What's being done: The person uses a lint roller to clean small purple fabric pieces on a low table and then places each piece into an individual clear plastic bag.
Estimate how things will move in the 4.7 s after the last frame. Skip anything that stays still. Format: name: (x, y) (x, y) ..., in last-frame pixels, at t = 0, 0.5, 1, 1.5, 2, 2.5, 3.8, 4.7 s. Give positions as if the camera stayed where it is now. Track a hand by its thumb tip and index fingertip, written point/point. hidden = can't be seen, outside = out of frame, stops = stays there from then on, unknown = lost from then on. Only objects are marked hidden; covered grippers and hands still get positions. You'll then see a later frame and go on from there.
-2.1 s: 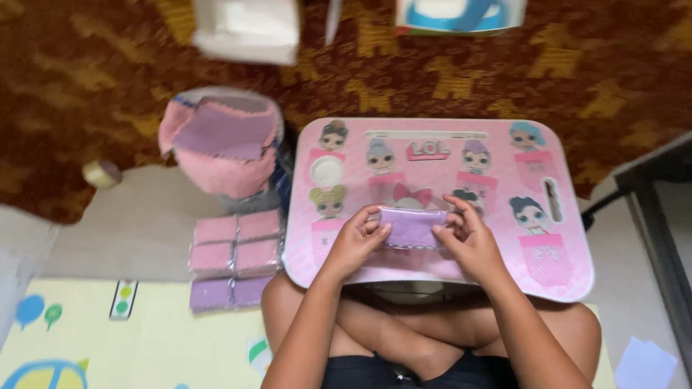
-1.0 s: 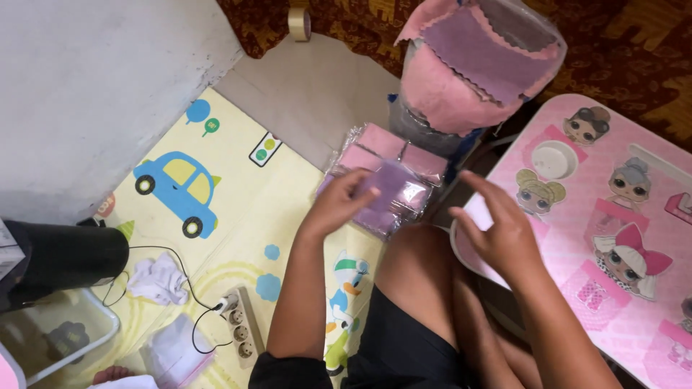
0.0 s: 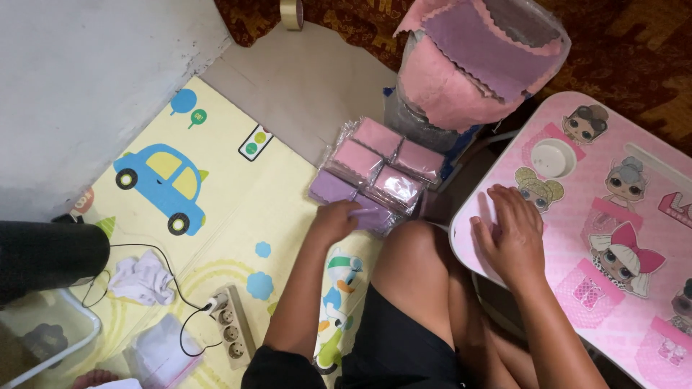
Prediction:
purple cloth in clear bag: (368, 216) (376, 215) (368, 239) (374, 247) (376, 215) (380, 218) (371, 214) (371, 214)
pink cloth in clear bag: hidden (430, 203) (430, 203) (430, 203) (430, 203) (430, 203) hidden (432, 177)
left hand: (356, 219)/(362, 208) (379, 225)/(378, 215) (367, 249)/(350, 225) (359, 253)/(361, 241) (355, 206)/(374, 198) (370, 224)/(373, 212) (438, 206)/(439, 210) (404, 174)/(417, 162)
right hand: (474, 220)/(490, 194) (474, 220)/(490, 193) (472, 218)/(488, 193) (480, 219)/(489, 195) (479, 219)/(489, 196) (476, 219)/(491, 195) (475, 217)/(492, 194) (470, 192)/(479, 163)

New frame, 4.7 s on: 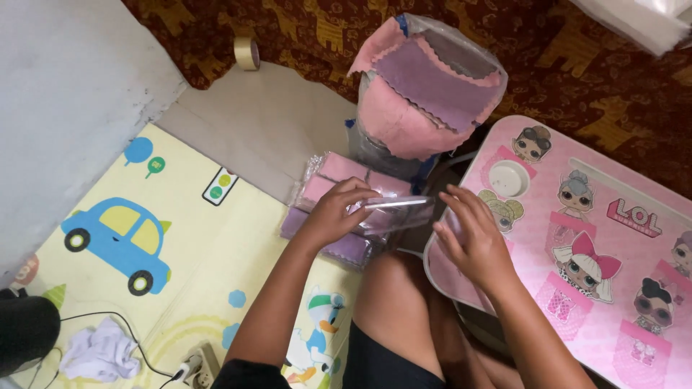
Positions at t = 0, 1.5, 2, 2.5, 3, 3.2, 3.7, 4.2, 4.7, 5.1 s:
pink cloth in clear bag: (398, 213) (387, 198) (331, 186) (326, 193) (327, 194) (332, 195) (320, 194) stops
purple cloth with gray back: (435, 84) (435, 84) (435, 84) (435, 84) (435, 84) (435, 84) (444, 78) (536, 95) outside (641, 287)
left hand: (371, 212)/(381, 198) (362, 201)/(363, 173) (308, 183)/(311, 171) (311, 185)/(306, 176) (311, 182)/(301, 173) (322, 166)/(318, 152) (463, 129)/(468, 119) (507, 102)/(523, 93) (669, 303)/(687, 298) (650, 225)/(635, 199)
right hand: (435, 225)/(440, 195) (414, 205)/(411, 188) (426, 215)/(424, 193) (417, 222)/(414, 203) (421, 225)/(416, 207) (461, 247)/(461, 226) (543, 280)/(546, 264) (548, 279)/(557, 257) outside outside

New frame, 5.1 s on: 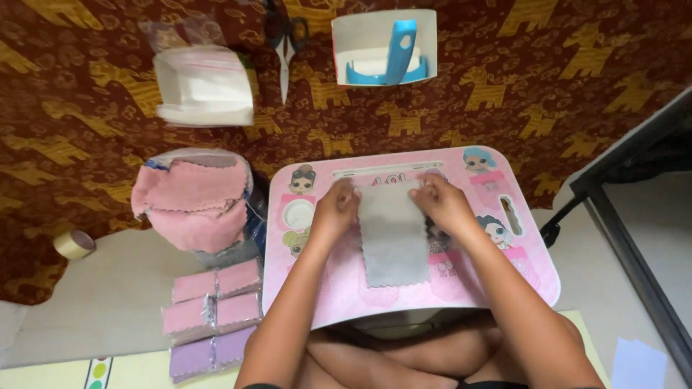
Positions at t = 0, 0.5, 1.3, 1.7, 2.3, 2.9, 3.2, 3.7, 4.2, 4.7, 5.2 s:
blue lint roller: (394, 65) (394, 65) (394, 65) (394, 65) (399, 60) (419, 14) (443, 198) (413, 198) (415, 200) (434, 290) (414, 203)
left hand: (360, 194)/(353, 181) (373, 261)/(369, 229) (374, 269)/(371, 235) (373, 270)/(372, 236) (376, 268)/(371, 234) (374, 272)/(376, 238) (379, 272)/(374, 232) stops
right hand: (412, 195)/(418, 180) (409, 263)/(409, 238) (424, 161)/(426, 127) (420, 160)/(414, 143) (427, 77)/(394, 64) outside (460, 252)/(466, 220) (410, 221)/(412, 202) (411, 229)/(414, 205) (434, 331)/(435, 290) (414, 230)/(416, 203)

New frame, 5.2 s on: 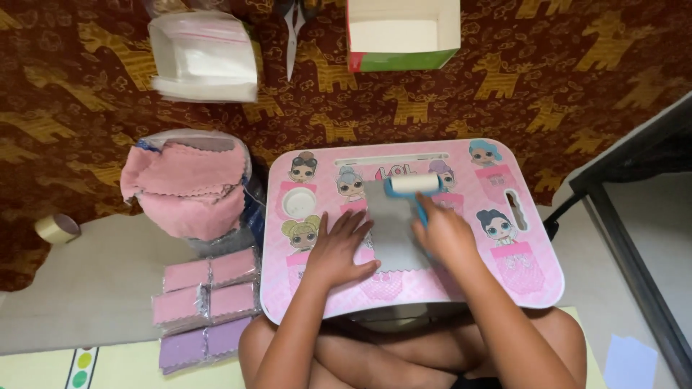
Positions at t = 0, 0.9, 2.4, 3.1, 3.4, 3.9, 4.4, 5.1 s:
blue lint roller: (415, 194) (386, 193) (393, 232) (415, 180) (429, 252) (389, 215) (400, 261) (410, 186)
left hand: (378, 265)/(371, 223) (375, 266)/(359, 227) (357, 235)/(352, 211) (376, 262)/(368, 226) (372, 261)/(367, 225) (372, 263)/(360, 227) (355, 242)/(355, 229) (373, 260)/(358, 228)
right hand: (418, 222)/(420, 194) (388, 220)/(389, 199) (394, 266)/(394, 233) (417, 204)/(418, 184) (430, 286)/(433, 264) (392, 242)/(391, 224) (399, 300)/(403, 267) (411, 212)/(415, 186)

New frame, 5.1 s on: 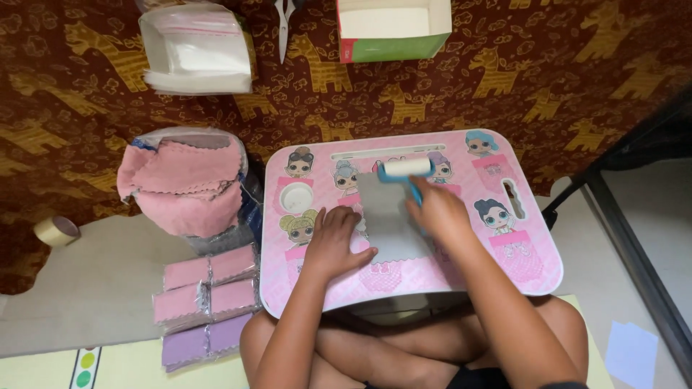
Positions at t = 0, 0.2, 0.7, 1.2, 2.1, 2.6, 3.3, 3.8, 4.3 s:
blue lint roller: (409, 177) (410, 186) (421, 257) (374, 179) (428, 232) (435, 162) (448, 169) stops
left hand: (374, 251)/(358, 220) (373, 252)/(361, 220) (372, 252)/(357, 210) (371, 251)/(351, 207) (374, 254)/(366, 220) (373, 253)/(365, 221) (367, 268)/(364, 266) (370, 262)/(366, 265) (369, 231)/(371, 229)
right hand: (410, 203)/(413, 177) (416, 213)/(416, 186) (430, 293)/(428, 265) (381, 203)/(378, 182) (434, 267)/(432, 242) (437, 189)/(440, 167) (434, 261)/(433, 257) (429, 269)/(426, 261) (423, 222)/(418, 216)

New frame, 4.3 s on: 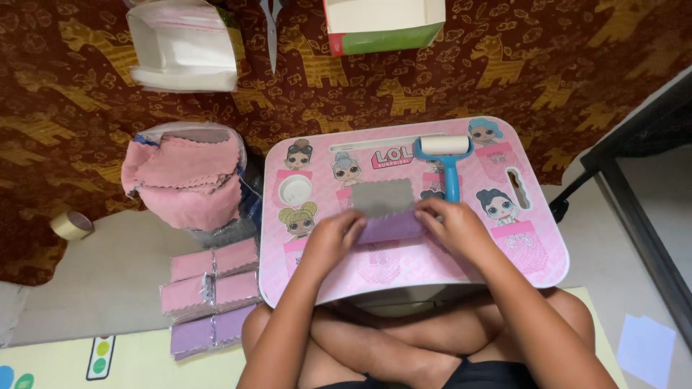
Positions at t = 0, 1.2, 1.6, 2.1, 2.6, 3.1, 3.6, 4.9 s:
purple cloth with gray back: (386, 213) (385, 203) (374, 204) (379, 210) (382, 198) (376, 205) (377, 201) (389, 205)
blue lint roller: (447, 158) (445, 157) (409, 211) (393, 191) (386, 224) (395, 180) (408, 219) (422, 231)
left hand: (365, 224)/(367, 222) (352, 197)/(366, 190) (362, 209)/(365, 186) (358, 206)/(355, 176) (339, 188)/(350, 175) (338, 187)/(346, 172) (358, 205)/(362, 191) (384, 251)/(384, 238)
right hand: (420, 215)/(416, 209) (443, 190)/(454, 163) (421, 250)/(417, 218) (399, 218)/(396, 196) (396, 258)/(390, 231) (403, 211)/(402, 184) (416, 253)/(410, 228) (429, 265)/(426, 237)

